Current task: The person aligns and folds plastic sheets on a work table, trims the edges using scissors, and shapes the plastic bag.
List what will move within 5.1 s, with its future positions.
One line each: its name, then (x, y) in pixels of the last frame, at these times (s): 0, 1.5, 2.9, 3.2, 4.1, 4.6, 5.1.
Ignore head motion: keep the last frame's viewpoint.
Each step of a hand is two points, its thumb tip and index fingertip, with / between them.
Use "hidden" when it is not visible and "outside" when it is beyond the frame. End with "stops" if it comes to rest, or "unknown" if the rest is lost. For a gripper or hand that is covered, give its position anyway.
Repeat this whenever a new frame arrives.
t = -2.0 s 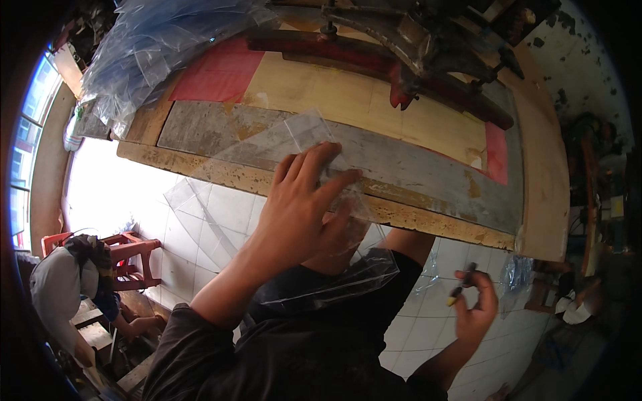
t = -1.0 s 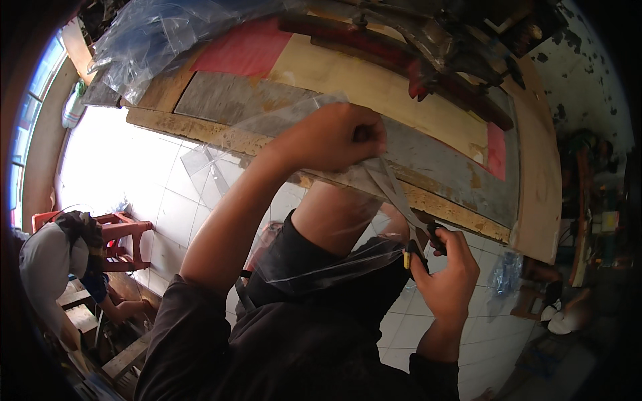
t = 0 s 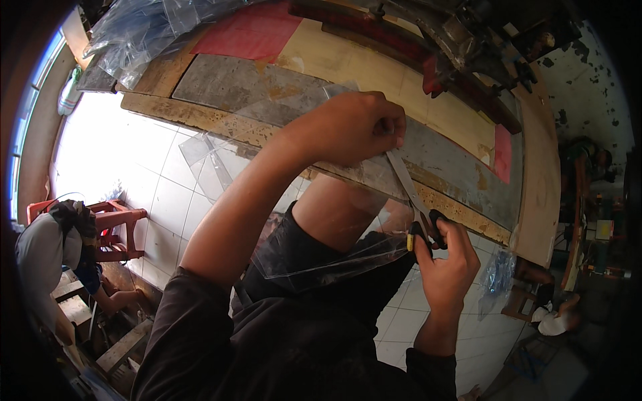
clear plastic bag: (306, 195) (310, 195) (386, 245) (381, 250) (342, 243) (343, 261) (347, 277)
black and yellow handled scissors: (416, 206) (443, 220) (526, 250) (520, 234) (477, 232) (453, 229) (458, 230)
left hand: (394, 140)/(393, 136) (244, 145)/(249, 95) (427, 208)/(423, 197) (410, 181)/(403, 173) (388, 237)/(405, 196) (411, 247)/(420, 229) (401, 259)/(410, 244)
right hand: (421, 240)/(439, 225) (400, 249)/(418, 237) (474, 272)/(499, 247) (476, 263)/(494, 237) (430, 255)/(455, 229) (407, 264)/(427, 234) (406, 256)/(430, 233)

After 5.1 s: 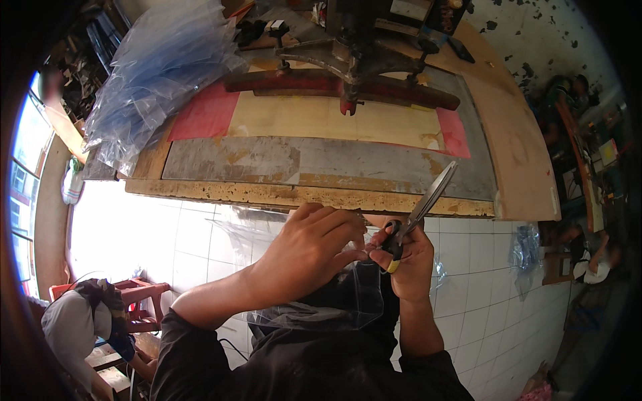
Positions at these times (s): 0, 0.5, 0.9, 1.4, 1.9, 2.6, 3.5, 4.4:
clear plastic bag: (316, 286) (321, 293) (320, 293) (319, 281) (323, 273) (332, 266) (320, 215) (300, 220)
black and yellow handled scissors: (413, 219) (411, 221) (407, 221) (415, 209) (426, 199) (456, 199) (477, 174) (479, 177)
left hand: (358, 259)/(357, 242) (351, 254)/(365, 246) (355, 248)/(369, 228) (351, 237)/(353, 218) (347, 217)/(344, 218) (293, 220)/(288, 217) (257, 157)/(248, 140) (270, 117)/(281, 95)
right hand: (370, 257)/(387, 230) (370, 257)/(388, 230) (368, 257)/(387, 230) (377, 243)/(394, 222) (394, 229)/(405, 213) (423, 223)/(435, 208) (488, 187)/(495, 182) (395, 212)/(390, 208)

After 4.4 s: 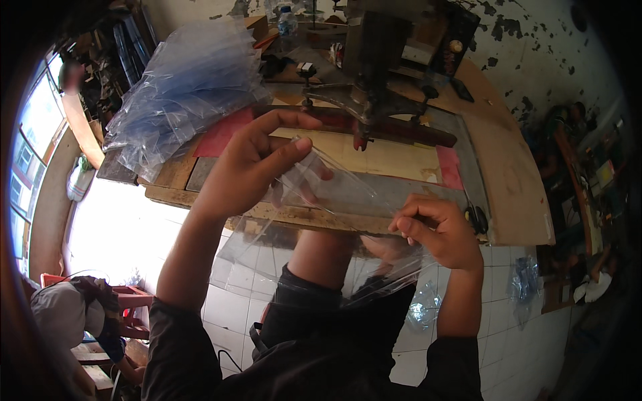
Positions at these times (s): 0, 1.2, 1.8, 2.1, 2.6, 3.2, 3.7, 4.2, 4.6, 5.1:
clear plastic bag: (321, 231) (327, 248) (332, 244) (331, 238) (330, 235) (310, 235) (288, 201) (288, 214) stops
left hand: (306, 145)/(312, 129) (258, 175)/(258, 162) (300, 192)/(288, 163) (294, 187)/(281, 154) (296, 187)/(286, 150) (284, 175)/(276, 123) (350, 248)/(362, 200) (368, 317)/(340, 266) (349, 282)/(337, 265) (337, 280)/(347, 280)
right hand: (398, 229)/(394, 226) (410, 264)/(410, 237) (414, 251)/(419, 235) (413, 248)/(413, 224) (412, 228)/(409, 218) (393, 258)/(381, 240) (349, 228)/(347, 216) (355, 250)/(360, 219) (354, 259)/(354, 230) (353, 257)/(357, 227)

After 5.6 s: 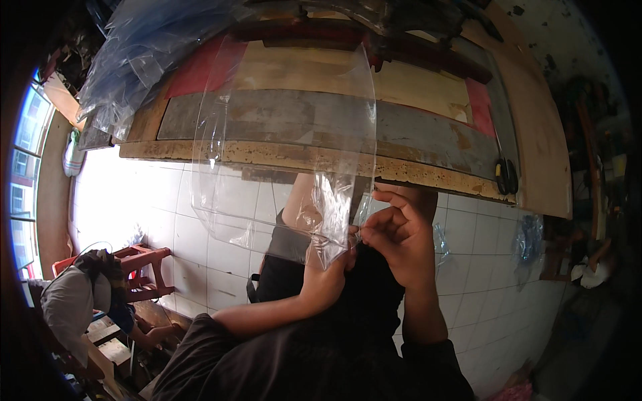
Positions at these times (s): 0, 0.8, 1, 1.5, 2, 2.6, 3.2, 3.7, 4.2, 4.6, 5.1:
clear plastic bag: (286, 148) (293, 150) (294, 149) (295, 151) (301, 157) (307, 158) (310, 162) (314, 159) (308, 153) (305, 153) (301, 158)
black and yellow handled scissors: (503, 160) (503, 160) (503, 160) (503, 160) (503, 160) (503, 160) (503, 160) (503, 160) (501, 166) (435, 254) (398, 261)
left hand: (344, 239)/(351, 233) (355, 231)/(356, 217) (352, 226)/(361, 219) (359, 237)/(366, 231) (365, 250)/(373, 242) (368, 256)/(379, 247) (372, 258)/(380, 249) (374, 260)/(382, 247) (379, 249)/(382, 230) (380, 246)/(380, 226) (378, 251)/(376, 230)
right hand: (365, 233)/(374, 195) (383, 223)/(394, 208) (386, 220)/(395, 207) (389, 189)/(397, 171) (400, 152)/(407, 134) (406, 149)/(403, 137) (403, 130)/(405, 117) (510, 172)/(514, 164) (512, 187)/(517, 177) (424, 292)/(413, 264) (373, 293)/(384, 274)

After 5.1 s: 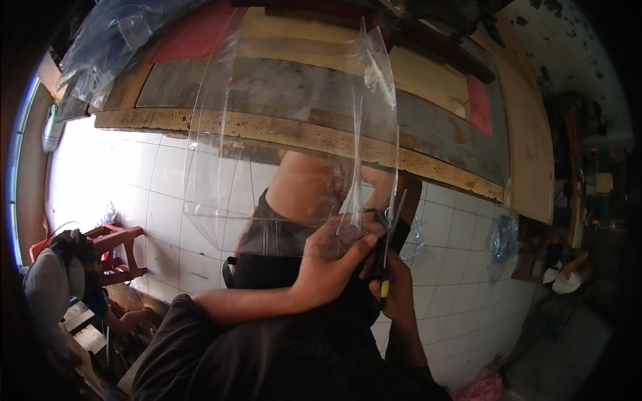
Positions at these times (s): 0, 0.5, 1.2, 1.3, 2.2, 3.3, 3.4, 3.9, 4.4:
right hand: (360, 284)/(370, 264) (362, 281)/(372, 267) (364, 281)/(373, 270) (364, 282)/(372, 270) (364, 284)/(371, 274) (366, 280)/(372, 275) (367, 280)/(372, 276) (370, 277)/(373, 275) (368, 268)/(375, 265)

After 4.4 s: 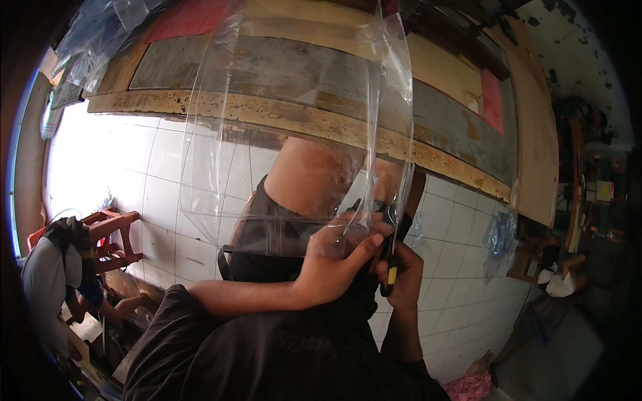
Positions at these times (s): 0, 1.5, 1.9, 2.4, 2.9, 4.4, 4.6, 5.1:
black and yellow handled scissors: (395, 236) (401, 228) (403, 221) (403, 221) (402, 221) (437, 206) (449, 201) (454, 201)
left hand: (377, 241)/(372, 216) (376, 248)/(376, 225) (376, 248)/(379, 230) (375, 252)/(379, 235) (374, 255)/(374, 235) (377, 259)/(378, 237) (377, 258)/(377, 235) (346, 247)/(369, 224)
right hand: (369, 263)/(376, 260) (381, 253)/(382, 255) (380, 246)/(388, 251) (385, 247)/(389, 250) (386, 245)/(388, 249) (407, 235)/(411, 226) (420, 225)/(430, 218) (424, 242)/(439, 218)

